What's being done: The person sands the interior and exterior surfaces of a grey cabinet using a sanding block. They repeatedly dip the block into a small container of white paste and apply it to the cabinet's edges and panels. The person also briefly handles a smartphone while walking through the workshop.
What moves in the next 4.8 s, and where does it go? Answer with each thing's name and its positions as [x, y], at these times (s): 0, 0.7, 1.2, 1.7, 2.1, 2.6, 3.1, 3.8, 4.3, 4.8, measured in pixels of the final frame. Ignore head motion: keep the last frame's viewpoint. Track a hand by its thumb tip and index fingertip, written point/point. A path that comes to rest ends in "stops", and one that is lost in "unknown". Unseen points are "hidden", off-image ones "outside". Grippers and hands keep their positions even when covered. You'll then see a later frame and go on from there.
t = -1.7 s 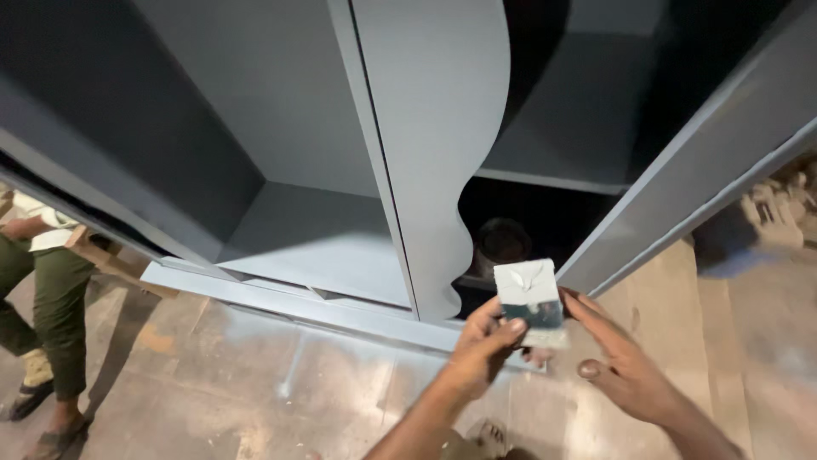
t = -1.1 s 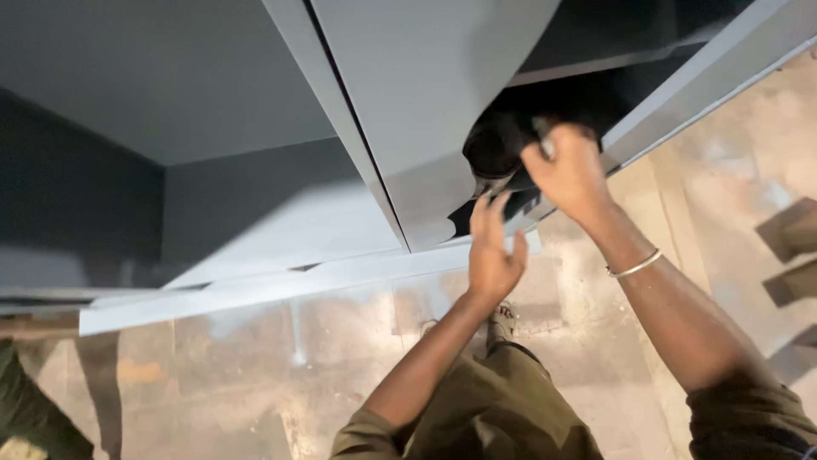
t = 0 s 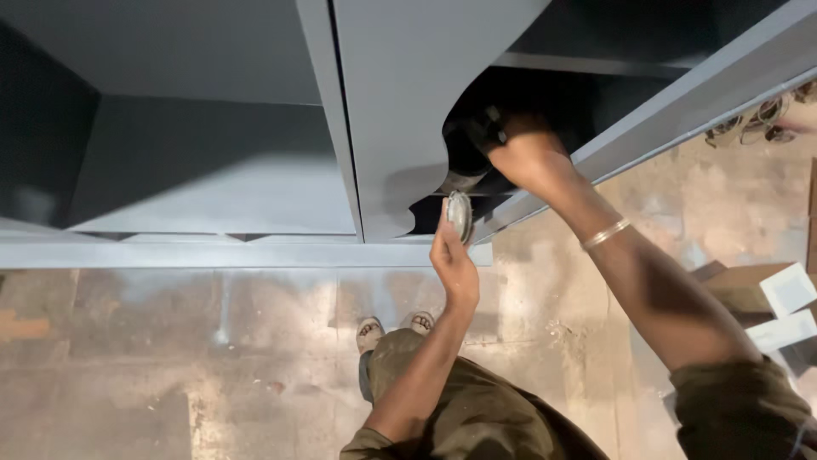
flat metal putty scraper: [493, 126] [485, 107] [481, 97] [512, 147] [572, 199] [548, 287] [491, 319] [461, 263] [463, 263] [410, 272]
round metal tin lid: [460, 216] [459, 210] [464, 206] [459, 221] [492, 203] [466, 149] hidden hidden hidden hidden
left hand: [446, 225]/[450, 202] [444, 211]/[442, 186] [449, 205]/[449, 183] [448, 222]/[445, 196] [498, 222]/[477, 180] [474, 209]/[461, 177] [477, 295]/[482, 260] [335, 324]/[340, 315] [374, 327]/[383, 324] [345, 325]/[351, 317]
right hand: [484, 139]/[491, 129] [468, 148]/[474, 135] [486, 113]/[487, 101] [508, 133]/[516, 117] [592, 201]/[602, 184] [566, 298]/[564, 292] [498, 324]/[495, 314] [464, 276]/[462, 259] [462, 266]/[465, 263] [410, 282]/[411, 275]

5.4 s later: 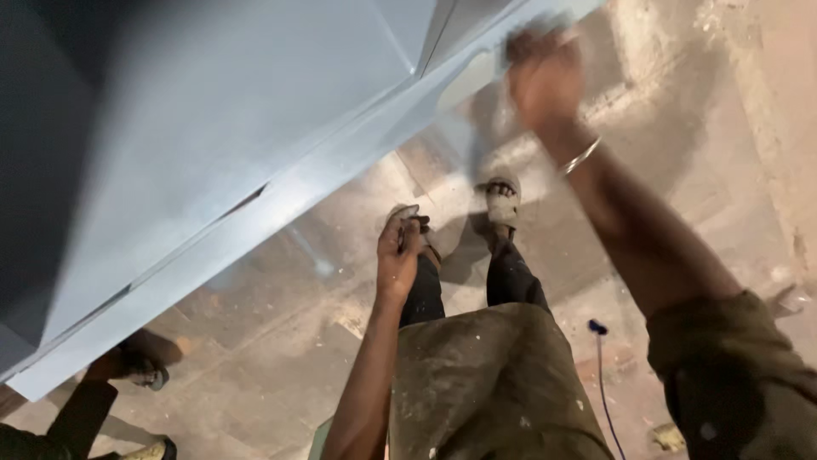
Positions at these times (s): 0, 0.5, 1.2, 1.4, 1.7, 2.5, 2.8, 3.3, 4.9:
flat metal putty scraper: [523, 42] [418, 125] [445, 93] [384, 131] [363, 151] [360, 163] [318, 209] [296, 206] [176, 284]
left hand: [414, 223]/[413, 208] [391, 240]/[395, 228] [366, 274]/[368, 264] [344, 274]/[347, 257] [293, 282]/[302, 271] [288, 283]/[293, 273] [274, 300]/[278, 291] [262, 328]/[270, 320] [152, 364]/[158, 354]
right hand: [500, 65]/[503, 49] [423, 136]/[408, 121] [446, 108]/[445, 99] [381, 143]/[384, 135] [367, 186]/[367, 180] [348, 181]/[357, 181] [311, 236]/[326, 233] [297, 238]/[299, 231] [176, 298]/[181, 292]

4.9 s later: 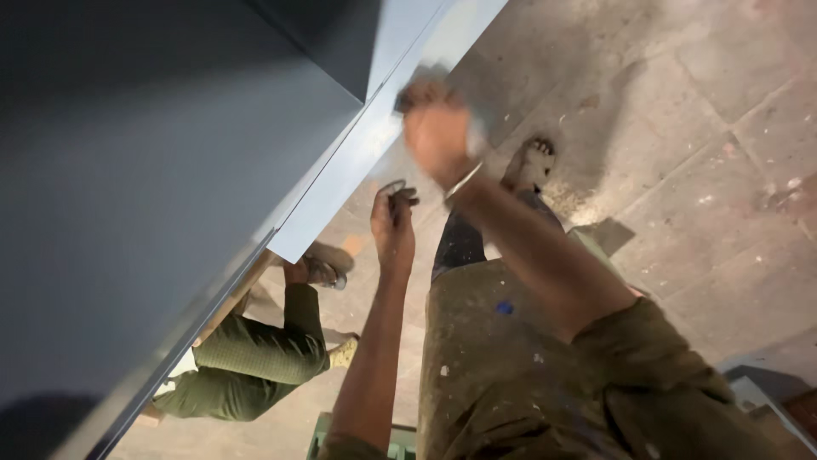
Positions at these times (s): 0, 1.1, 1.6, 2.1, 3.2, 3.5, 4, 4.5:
flat metal putty scraper: [411, 97] hidden [354, 169] hidden [318, 209] [307, 256] [504, 275] [697, 202]
left hand: [404, 200]/[407, 189] [389, 267]/[389, 255] [360, 284]/[362, 270] [363, 290]/[365, 277] [333, 307]/[336, 297] [335, 319]/[342, 317] [387, 334]/[393, 341] [528, 251]/[523, 231]

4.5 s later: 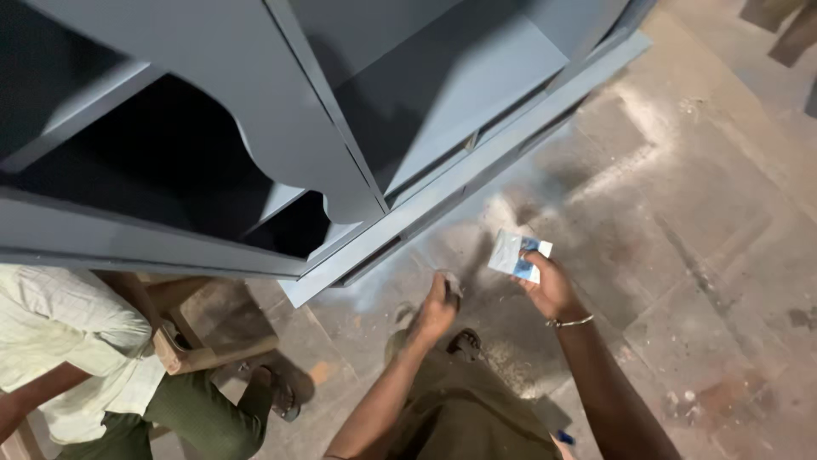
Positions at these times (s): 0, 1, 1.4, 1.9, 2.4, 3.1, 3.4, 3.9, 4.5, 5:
flat metal putty scraper: [520, 256] [641, 93] [788, 102] outside outside outside outside outside outside outside
left hand: [450, 294]/[449, 283] [571, 126]/[573, 144] [689, 112]/[682, 135] outside outside outside outside outside outside outside
right hand: [529, 254]/[519, 248] [652, 93]/[636, 85] [811, 103]/[782, 95] outside outside outside outside outside outside outside

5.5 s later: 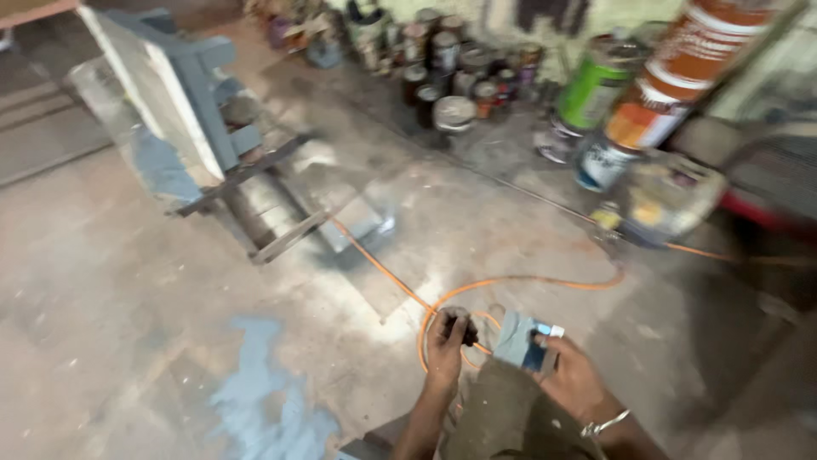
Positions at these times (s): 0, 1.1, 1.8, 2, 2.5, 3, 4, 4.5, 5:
flat metal putty scraper: [527, 342] [365, 57] outside outside outside outside outside outside outside
left hand: [461, 319]/[465, 321] [334, 84]/[341, 96] [258, 17]/[266, 22] [235, 23]/[243, 27] outside outside outside outside outside
right hand: [544, 340]/[534, 326] [375, 70]/[371, 53] outside outside outside outside outside outside outside

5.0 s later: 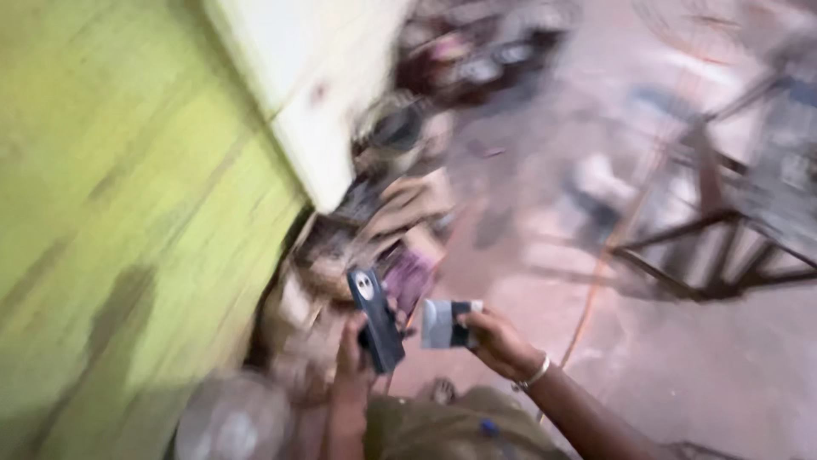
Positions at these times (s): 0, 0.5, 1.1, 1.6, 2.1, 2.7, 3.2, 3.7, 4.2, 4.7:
flat metal putty scraper: [451, 323] [616, 161] [752, 11] outside outside outside outside outside outside outside
dark smartphone: [375, 319] [556, 157] outside outside outside outside outside outside outside outside
left hand: [362, 311]/[386, 289] [555, 140]/[566, 150] outside outside outside outside outside outside outside outside
right hand: [463, 317]/[448, 309] [629, 157]/[621, 154] [768, 6]/[750, 6] outside outside outside outside outside outside outside

